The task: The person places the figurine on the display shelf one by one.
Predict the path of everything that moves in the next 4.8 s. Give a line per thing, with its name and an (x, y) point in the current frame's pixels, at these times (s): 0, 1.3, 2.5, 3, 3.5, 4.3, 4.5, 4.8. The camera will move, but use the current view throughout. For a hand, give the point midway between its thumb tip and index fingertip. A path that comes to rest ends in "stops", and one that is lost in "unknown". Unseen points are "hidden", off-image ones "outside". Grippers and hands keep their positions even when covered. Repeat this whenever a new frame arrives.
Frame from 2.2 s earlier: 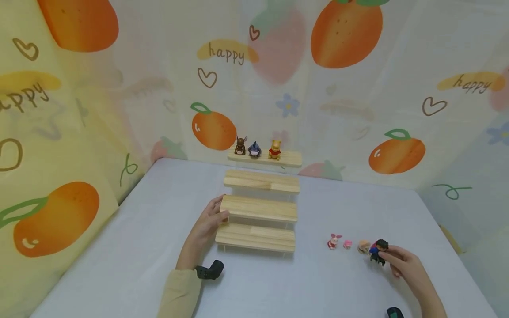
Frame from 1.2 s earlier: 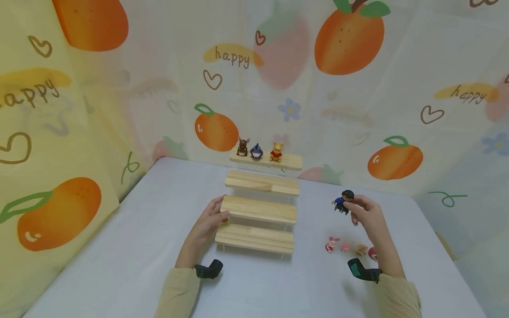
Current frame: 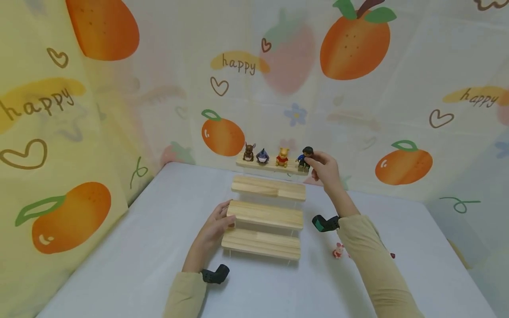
right hand: (302, 156) (299, 154) (346, 203) (339, 223) (337, 236) (334, 246) stops

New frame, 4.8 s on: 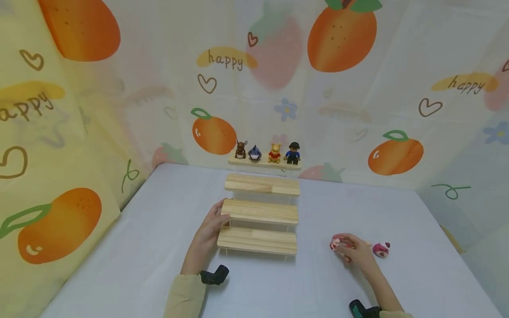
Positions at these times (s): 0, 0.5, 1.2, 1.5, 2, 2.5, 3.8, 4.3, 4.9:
pink Piglet figurine: (336, 243) (335, 240) (331, 224) (324, 211) (301, 194) (274, 181) (237, 176) stops
right hand: (331, 240) (330, 236) (325, 221) (320, 208) (296, 192) (269, 179) (231, 172) stops

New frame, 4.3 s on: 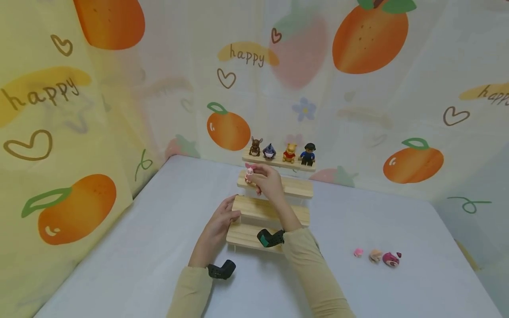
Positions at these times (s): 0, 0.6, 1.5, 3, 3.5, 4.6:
tiny pink figurine: (358, 253) (358, 253) (358, 253) (358, 252) (358, 250) (335, 209)
right hand: (244, 171) (243, 171) (265, 192) (353, 247) (350, 248) (331, 209)

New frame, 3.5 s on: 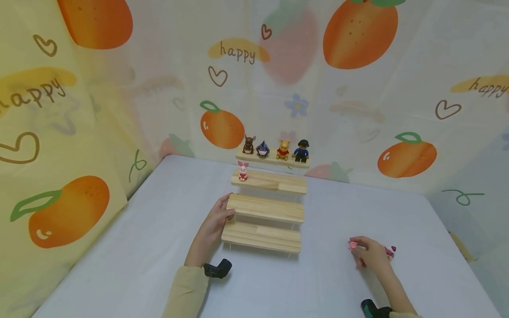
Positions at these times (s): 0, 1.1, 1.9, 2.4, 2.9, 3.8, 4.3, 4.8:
tiny pink figurine: (353, 246) (330, 205) (274, 183) (260, 178) stops
right hand: (346, 243) (326, 205) (268, 182) (253, 177) (252, 176) (253, 176) (267, 182) (307, 204)

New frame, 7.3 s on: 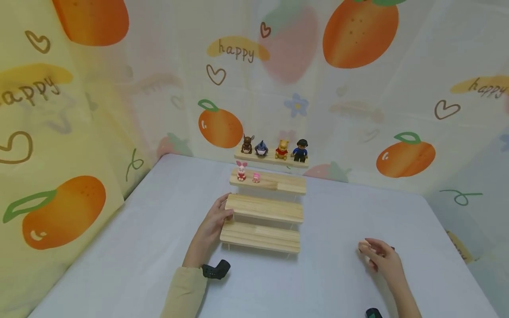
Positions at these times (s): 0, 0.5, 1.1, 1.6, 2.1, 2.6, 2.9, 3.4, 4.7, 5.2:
small tan animal figurine: (363, 246) (343, 231) (323, 200) (301, 186) (283, 183) (278, 182) stops
right hand: (357, 241) (338, 226) (319, 198) (297, 183) (279, 179) (275, 178) (275, 178) (274, 181) (295, 199) (326, 213)

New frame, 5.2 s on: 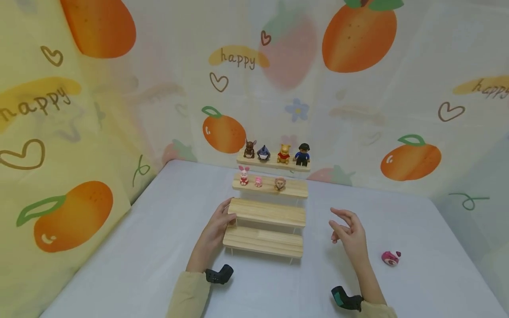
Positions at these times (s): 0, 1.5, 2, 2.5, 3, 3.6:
magenta bear figurine: (391, 258) (389, 260) (389, 260) (384, 257) (359, 220) (310, 185)
right hand: (329, 217) (389, 253) (387, 253) (381, 250) (358, 216) (310, 181)

